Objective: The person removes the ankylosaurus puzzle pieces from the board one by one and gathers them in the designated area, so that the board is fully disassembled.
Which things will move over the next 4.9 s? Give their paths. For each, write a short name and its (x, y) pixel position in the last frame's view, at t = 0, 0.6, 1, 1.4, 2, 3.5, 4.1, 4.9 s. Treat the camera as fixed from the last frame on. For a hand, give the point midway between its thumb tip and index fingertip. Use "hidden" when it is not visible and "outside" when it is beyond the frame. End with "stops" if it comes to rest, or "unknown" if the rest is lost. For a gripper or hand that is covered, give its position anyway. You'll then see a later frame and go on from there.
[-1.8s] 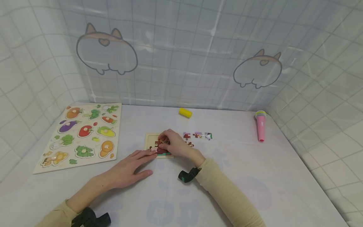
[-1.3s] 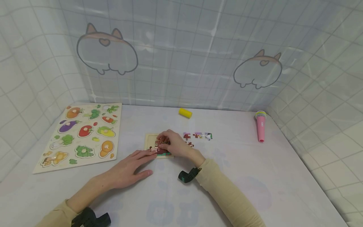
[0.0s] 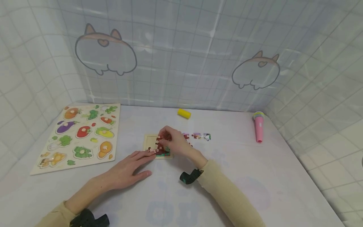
dark red jigsaw piece: (159, 143) (191, 143) (199, 145) stops
right hand: (154, 139) (186, 138) (195, 141) (195, 143) (194, 144) stops

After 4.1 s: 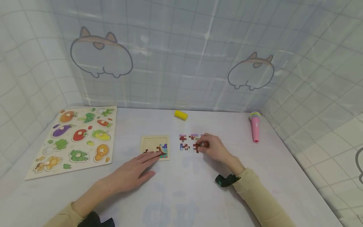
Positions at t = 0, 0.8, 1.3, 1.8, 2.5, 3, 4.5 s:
right hand: (192, 148) (192, 147) (180, 141) (159, 144) (157, 148) stops

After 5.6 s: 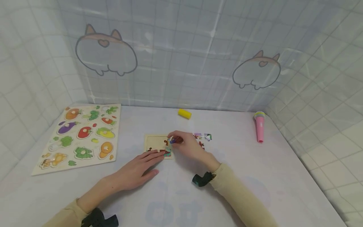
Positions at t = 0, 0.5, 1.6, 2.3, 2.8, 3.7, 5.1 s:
blue and yellow jigsaw piece: (170, 141) (202, 139) (211, 145) stops
right hand: (165, 142) (199, 140) (208, 146) (208, 148) (207, 147) (146, 151) (144, 152)

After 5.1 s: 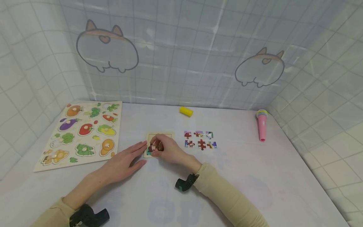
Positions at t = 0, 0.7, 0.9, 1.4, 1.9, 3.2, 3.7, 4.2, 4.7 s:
green and red corner jigsaw piece: (150, 150) (152, 150) (153, 149) (157, 150) (186, 151) (188, 156) stops
right hand: (145, 149) (147, 146) (149, 145) (154, 146) (181, 148) (183, 155) stops

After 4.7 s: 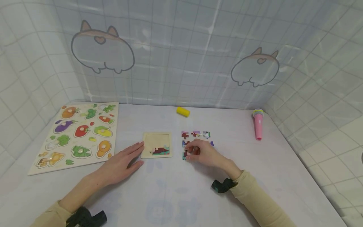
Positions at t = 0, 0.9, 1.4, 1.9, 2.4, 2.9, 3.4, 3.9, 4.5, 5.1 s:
red jigsaw piece with green edge: (157, 151) (157, 151) (157, 151) (157, 151) (157, 151) (157, 151) (157, 151) (159, 150) (197, 147) (202, 153)
right hand: (181, 155) (149, 149) (149, 153) (149, 154) (149, 153) (147, 154) (147, 154) (151, 152) (190, 148) (196, 156)

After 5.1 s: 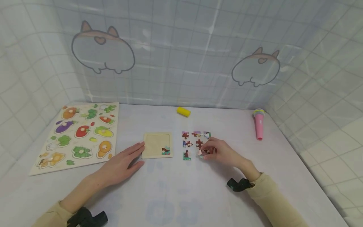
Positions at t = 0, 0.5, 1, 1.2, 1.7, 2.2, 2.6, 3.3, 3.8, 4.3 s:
right hand: (197, 156) (195, 160) (196, 159) (197, 158) (196, 158) (196, 159) (197, 159) (197, 157) (176, 144) (160, 149)

